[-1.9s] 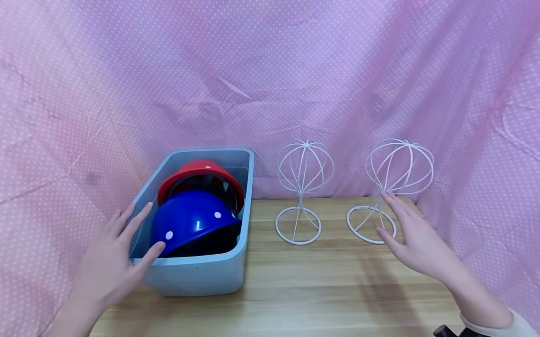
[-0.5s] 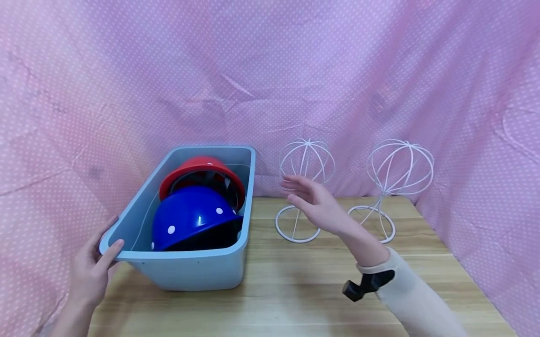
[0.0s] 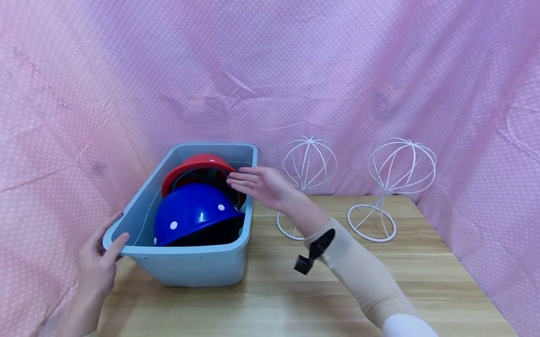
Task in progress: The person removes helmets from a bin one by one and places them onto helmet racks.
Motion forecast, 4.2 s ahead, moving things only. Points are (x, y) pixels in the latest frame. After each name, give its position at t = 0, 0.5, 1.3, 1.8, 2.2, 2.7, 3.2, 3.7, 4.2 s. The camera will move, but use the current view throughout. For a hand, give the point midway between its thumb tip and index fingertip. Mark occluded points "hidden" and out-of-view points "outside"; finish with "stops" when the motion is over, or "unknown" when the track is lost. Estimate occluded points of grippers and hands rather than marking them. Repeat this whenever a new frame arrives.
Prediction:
red hard hat: (202, 170) (202, 170) (195, 168) (196, 165) (198, 165) (204, 149) (208, 131) (233, 119) (262, 112)
right hand: (239, 169) (214, 169) (209, 164) (206, 165) (205, 166) (213, 156) (225, 156) (252, 150) (284, 143)

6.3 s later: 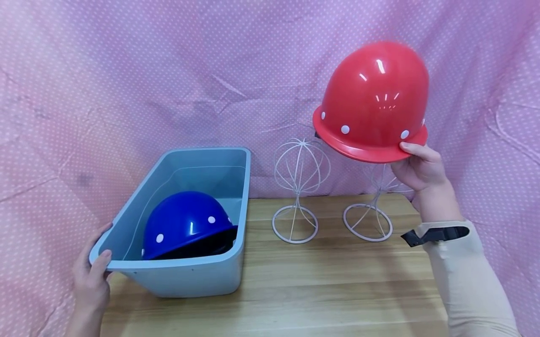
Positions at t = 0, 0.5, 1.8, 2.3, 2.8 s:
red hard hat: hidden (393, 106) (407, 120) (410, 125) (410, 135)

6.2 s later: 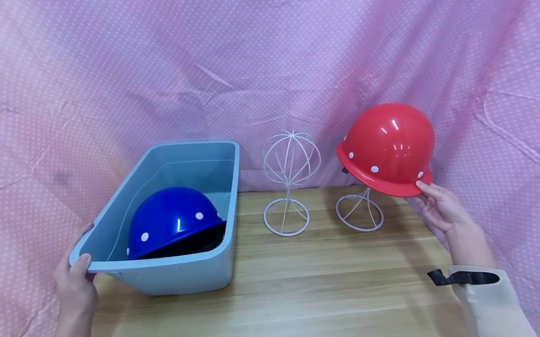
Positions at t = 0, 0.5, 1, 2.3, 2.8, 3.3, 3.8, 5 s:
left hand: (81, 240) (81, 242) (89, 237) stops

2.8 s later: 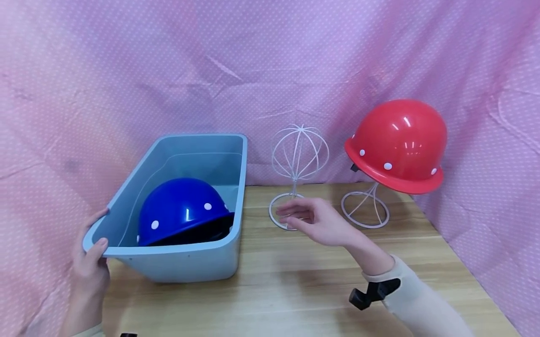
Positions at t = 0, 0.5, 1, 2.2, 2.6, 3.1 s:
blue hard hat: (184, 213) (184, 213) (184, 213) (179, 209) (184, 182) (201, 157)
right hand: (279, 218) (230, 214) (214, 221) (185, 207) (199, 194) (227, 175)

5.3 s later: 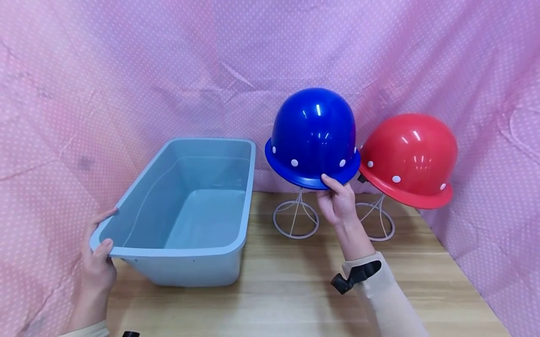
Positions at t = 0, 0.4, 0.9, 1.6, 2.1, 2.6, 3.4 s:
blue hard hat: (313, 139) (310, 146) (309, 151) (307, 155) stops
right hand: (325, 165) (322, 170) (320, 177) (315, 183) (313, 189) (311, 190) (309, 189)

